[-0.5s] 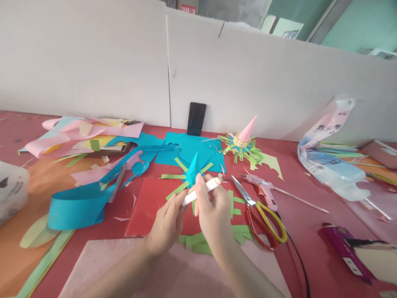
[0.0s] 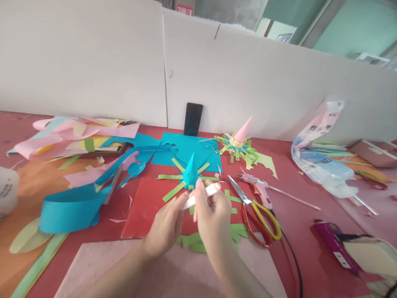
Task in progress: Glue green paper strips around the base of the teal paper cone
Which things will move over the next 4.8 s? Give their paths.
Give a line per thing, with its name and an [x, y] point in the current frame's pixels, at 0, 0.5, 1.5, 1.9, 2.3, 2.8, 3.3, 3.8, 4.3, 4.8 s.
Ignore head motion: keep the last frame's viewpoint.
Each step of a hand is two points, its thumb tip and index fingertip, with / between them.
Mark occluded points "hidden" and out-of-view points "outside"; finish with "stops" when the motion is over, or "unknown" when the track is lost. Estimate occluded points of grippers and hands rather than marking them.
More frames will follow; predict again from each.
white glue pen: [202, 195] [195, 193] [190, 196] [226, 153] [222, 162] stops
curled teal paper offcut: [72, 208] [72, 208] [76, 196] stops
left hand: [181, 210]/[187, 194] [169, 189]/[177, 181] [126, 180]/[130, 168] [125, 176]/[128, 166] [159, 175]/[160, 168] [170, 182]/[174, 176] [170, 182]/[175, 177] [171, 182]/[174, 177] [177, 187]/[177, 181] [182, 197]/[186, 187]
right hand: [198, 182]/[197, 205] [189, 189]/[191, 203] [185, 192]/[189, 206] [227, 166]/[219, 157] [200, 144]/[203, 138] [189, 134]/[198, 131] [189, 132]/[197, 132] [191, 132]/[197, 131] [199, 167]/[189, 160] [195, 195]/[187, 180]

